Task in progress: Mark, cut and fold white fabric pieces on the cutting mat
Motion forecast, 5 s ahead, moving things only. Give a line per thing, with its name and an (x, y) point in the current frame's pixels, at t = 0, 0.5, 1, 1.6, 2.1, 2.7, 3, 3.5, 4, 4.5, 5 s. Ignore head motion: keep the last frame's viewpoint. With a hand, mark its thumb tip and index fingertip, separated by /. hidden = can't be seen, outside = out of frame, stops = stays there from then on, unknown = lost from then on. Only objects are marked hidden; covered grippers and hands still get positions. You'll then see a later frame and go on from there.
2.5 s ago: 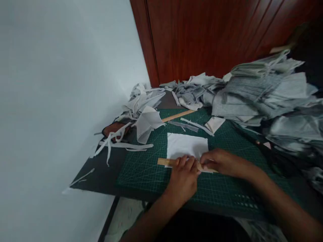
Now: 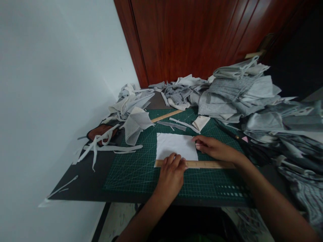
wooden ruler: (195, 164) (195, 164) (194, 165) (194, 165) (194, 166) (193, 166) (193, 167) (195, 165) (197, 166) (189, 167) (164, 161)
pink tailor's chalk: (198, 145) (190, 151) (189, 152) (191, 151) (191, 152) (191, 150) (198, 155) (200, 163) (201, 172) (203, 183) hidden
left hand: (184, 167)/(187, 162) (183, 167)/(187, 162) (183, 167)/(188, 163) (183, 167)/(188, 164) (183, 168)/(187, 164) (183, 168)/(186, 164) (183, 169)/(186, 164) (183, 170)/(185, 168) (167, 133)/(169, 139) (146, 122)/(167, 131) (164, 136)/(163, 133)
right hand: (195, 147)/(192, 145) (187, 152)/(187, 153) (188, 155)/(187, 157) (188, 153)/(188, 156) (189, 154)/(188, 156) (188, 148)/(189, 151) (187, 164)/(195, 161) (205, 169)/(202, 161) (210, 168)/(210, 171) (190, 179)/(197, 187) (177, 167)/(175, 162)

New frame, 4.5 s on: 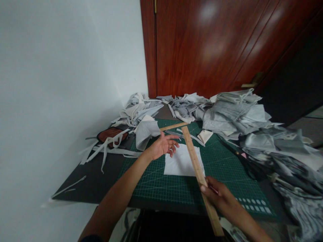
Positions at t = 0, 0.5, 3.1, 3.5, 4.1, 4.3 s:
wooden ruler: (199, 175) (172, 168) (167, 166) stops
wooden ruler: (173, 126) (173, 126) (170, 127) (171, 128) (191, 135) (196, 150)
left hand: (164, 129)/(179, 139) (173, 144)/(172, 141) (175, 165)/(174, 141) stops
right hand: (202, 185)/(207, 194) (187, 174)/(184, 170) (169, 132)/(169, 128) (171, 130)/(171, 126) (194, 135)/(196, 136) (200, 153)/(203, 156)

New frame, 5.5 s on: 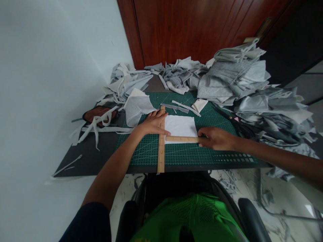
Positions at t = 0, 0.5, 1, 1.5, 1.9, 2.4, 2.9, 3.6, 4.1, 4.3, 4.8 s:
right hand: (199, 143)/(199, 140) (194, 142)/(188, 139) (193, 141)/(190, 141) (190, 142)/(189, 140) (176, 136)/(175, 136) (189, 133)/(183, 124) (192, 135)/(189, 130) (194, 136)/(197, 137) (192, 144)/(195, 139) (191, 143)/(194, 139) (190, 143)/(192, 140)

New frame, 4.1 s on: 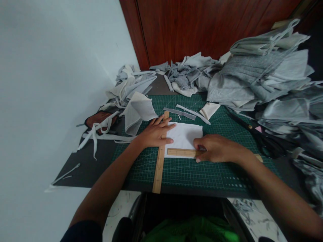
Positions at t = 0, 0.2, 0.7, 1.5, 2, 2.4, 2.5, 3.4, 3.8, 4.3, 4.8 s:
right hand: (198, 160)/(202, 154) (197, 159)/(201, 154) (196, 158)/(199, 155) (187, 158)/(188, 155) (186, 161)/(178, 157) (188, 160)/(179, 157) stops

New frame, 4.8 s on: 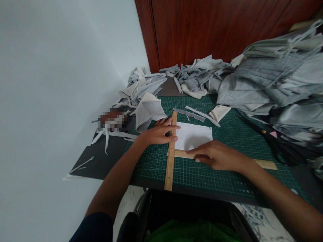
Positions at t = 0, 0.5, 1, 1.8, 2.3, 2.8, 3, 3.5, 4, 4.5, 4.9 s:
right hand: (197, 160)/(186, 156) (200, 153)/(194, 155) (200, 154)/(194, 157) (196, 157)/(190, 158) (192, 160)/(185, 156) stops

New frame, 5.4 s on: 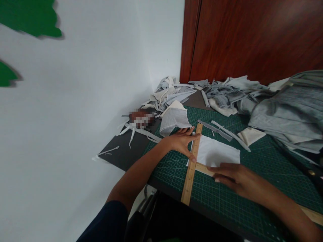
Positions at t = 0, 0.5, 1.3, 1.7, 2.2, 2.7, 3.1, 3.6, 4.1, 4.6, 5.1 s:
pink tailor's chalk: hidden hidden hidden hidden hidden hidden hidden (234, 173) (200, 198) (190, 148) (198, 147)
right hand: (216, 179)/(205, 171) (217, 179)/(206, 172) (217, 179)/(206, 172) (217, 179)/(206, 172) (217, 179)/(206, 171) (217, 179)/(207, 173) (217, 179)/(207, 174) (220, 177)/(214, 159) (188, 203)/(187, 188) (187, 149)/(185, 149) (195, 148)/(193, 142)

